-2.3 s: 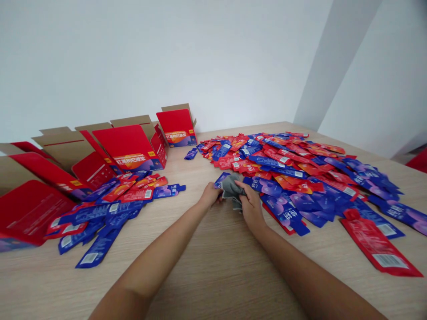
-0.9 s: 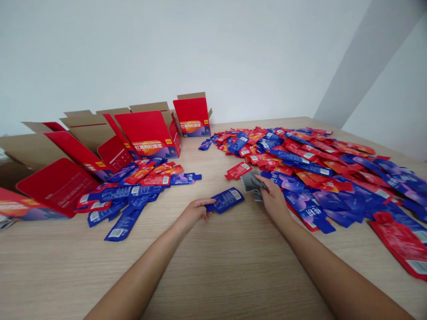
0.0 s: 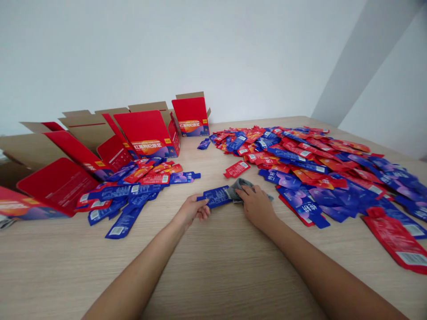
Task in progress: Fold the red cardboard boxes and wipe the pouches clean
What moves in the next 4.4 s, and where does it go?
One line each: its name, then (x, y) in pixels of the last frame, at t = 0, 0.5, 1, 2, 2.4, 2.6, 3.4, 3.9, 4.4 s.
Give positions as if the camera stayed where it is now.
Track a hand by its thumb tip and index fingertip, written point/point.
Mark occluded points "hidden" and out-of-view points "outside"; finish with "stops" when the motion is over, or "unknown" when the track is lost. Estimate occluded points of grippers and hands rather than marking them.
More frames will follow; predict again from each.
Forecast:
grey cloth: (240, 188) (235, 189) (236, 186) (217, 203) (241, 186) (251, 182) (235, 192) (227, 195) (240, 187)
red pouch: (237, 169) (237, 169) (247, 180) (232, 196) (224, 197) (225, 196) (225, 207) (218, 210) (184, 185)
left hand: (211, 200)/(207, 201) (211, 180)/(212, 181) (231, 190)/(231, 193) (218, 212)/(215, 213) (215, 203)/(214, 204) (211, 204)/(213, 198) (218, 207)/(211, 200) (216, 212)/(213, 206) (181, 184)/(175, 184)
right hand: (244, 199)/(235, 191) (242, 197)/(232, 188) (247, 195)/(236, 183) (227, 214)/(215, 201) (251, 193)/(242, 184) (259, 187)/(250, 174) (243, 202)/(235, 192) (237, 205)/(225, 197) (252, 195)/(240, 186)

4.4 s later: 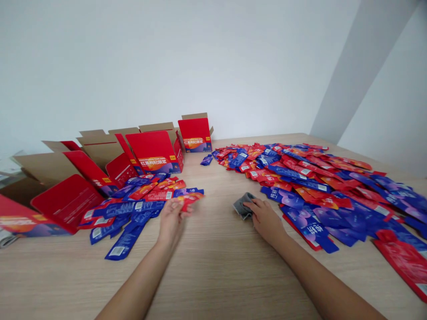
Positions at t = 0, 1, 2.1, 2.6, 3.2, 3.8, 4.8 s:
grey cloth: (244, 204) (237, 203) (250, 201) (244, 204) (219, 222) (228, 214) (239, 209)
blue pouch: (207, 159) (209, 156) (240, 221) (238, 222) (236, 216) (227, 229) (172, 201)
left hand: (185, 201)/(179, 201) (212, 162)/(207, 158) (233, 239)/(234, 223) (230, 237)/(235, 221) (224, 219)/(227, 219) (229, 227)/(227, 224) (249, 176)/(248, 175)
right hand: (256, 213)/(243, 203) (248, 214)/(235, 202) (256, 212)/(247, 202) (253, 212)/(244, 203) (227, 240)/(216, 220) (239, 224)/(228, 212) (247, 214)/(238, 206)

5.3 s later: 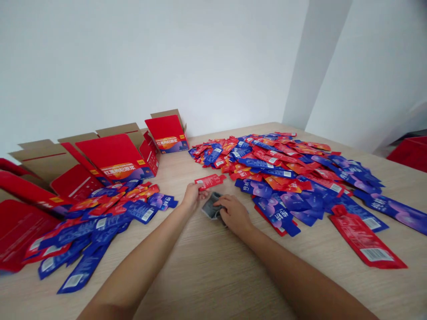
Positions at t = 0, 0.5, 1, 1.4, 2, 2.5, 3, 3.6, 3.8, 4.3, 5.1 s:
grey cloth: (212, 206) (191, 219) (195, 220) (225, 197) (192, 231) (208, 209) (218, 204) (215, 206) (220, 212) (214, 208) (217, 201)
red pouch: (209, 181) (208, 217) (212, 218) (201, 214) (214, 226) (196, 226) (186, 211) hidden hidden hidden hidden
red pouch: hidden hidden hidden hidden hidden hidden hidden hidden (231, 169) (198, 197) (206, 223)
left hand: (205, 184)/(207, 185) (197, 223)/(200, 226) (199, 224)/(199, 227) (195, 223)/(197, 219) (198, 228)/(196, 220) (191, 225)/(186, 215) (173, 212)/(169, 207) (217, 182)/(218, 182) (238, 170)/(238, 172) (193, 198)/(189, 200) (199, 228)/(197, 228)
right hand: (224, 209)/(214, 205) (202, 237)/(188, 221) (212, 228)/(197, 213) (235, 204)/(224, 196) (207, 236)/(193, 224) (219, 220)/(207, 209) (229, 212)/(219, 204) (224, 213)/(215, 205) (224, 214)/(216, 206) (224, 213)/(216, 208) (225, 209)/(217, 201)

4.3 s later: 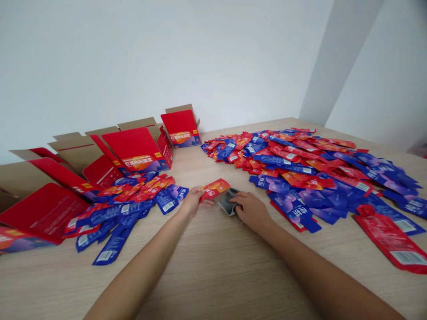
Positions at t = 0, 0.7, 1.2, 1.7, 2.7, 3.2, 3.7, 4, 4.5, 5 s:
grey cloth: (228, 201) (232, 194) (228, 197) (242, 187) (231, 198) (240, 183) (223, 196) (210, 214) (221, 200) (240, 191)
red pouch: (213, 189) (221, 214) (218, 215) (221, 211) (172, 183) hidden hidden hidden hidden hidden
blue pouch: (270, 184) (270, 184) (270, 184) (270, 184) (270, 184) (260, 191) (250, 198) (228, 209) (217, 217) (219, 204)
left hand: (209, 189)/(205, 191) (215, 218)/(213, 218) (215, 218)/(211, 223) (206, 218)/(212, 211) (175, 192)/(173, 194) unknown
right hand: (239, 205)/(230, 200) (240, 202)/(232, 194) (237, 207)/(228, 198) (249, 193)/(241, 183) (239, 207)/(231, 197) (249, 195)/(241, 180) (236, 207)/(224, 194) (218, 226)/(208, 211) (231, 211)/(219, 197) (249, 195)/(240, 186)

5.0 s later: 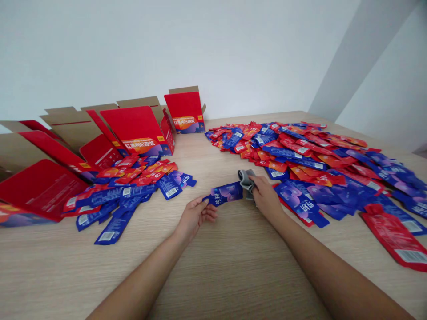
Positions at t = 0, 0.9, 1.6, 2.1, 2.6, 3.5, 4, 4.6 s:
grey cloth: (246, 182) (240, 186) (236, 188) (233, 188) (234, 186) (216, 203) (223, 198) (249, 189)
blue pouch: (225, 194) (222, 202) (174, 165) hidden hidden hidden hidden hidden
red pouch: hidden hidden hidden hidden (240, 149) (229, 210) (217, 212) (226, 190)
left hand: (211, 201)/(212, 202) (213, 204)/(204, 201) (172, 179)/(164, 178) (230, 167)/(228, 165) (240, 149)/(242, 151) (216, 207)/(220, 208) (216, 206)/(216, 209) (215, 202)/(218, 205)
right hand: (256, 187)/(247, 177) (251, 193)/(238, 182) (247, 196)/(236, 187) (244, 196)/(233, 187) (242, 194)/(231, 185) (230, 210)/(218, 196) (237, 207)/(224, 195) (256, 191)/(245, 184)

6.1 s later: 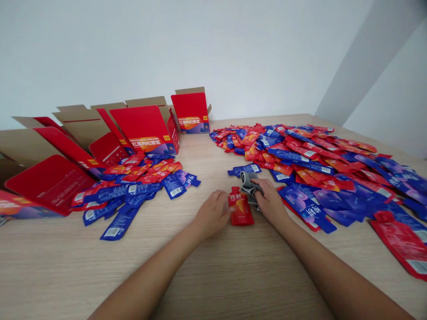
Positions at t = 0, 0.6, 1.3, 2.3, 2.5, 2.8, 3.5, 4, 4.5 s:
grey cloth: (249, 187) (241, 186) (229, 199) (249, 189) (223, 203) (251, 190) (227, 203) (259, 186) (225, 203)
red pouch: (240, 207) (235, 208) (231, 209) (231, 200) (237, 197) (233, 203) (236, 203) (233, 193) (235, 203)
left hand: (231, 208)/(232, 199) (236, 217)/(227, 203) (229, 215)/(228, 202) (221, 204)/(219, 201) (223, 204)/(221, 205) (221, 208)/(218, 207) (221, 210)/(219, 210) (219, 198)/(220, 194) (219, 205)/(222, 202)
right hand: (257, 191)/(248, 181) (250, 198)/(239, 186) (231, 211)/(225, 199) (257, 194)/(248, 185) (233, 211)/(223, 197) (257, 195)/(247, 188) (236, 212)/(225, 199) (265, 188)/(256, 178) (236, 213)/(224, 203)

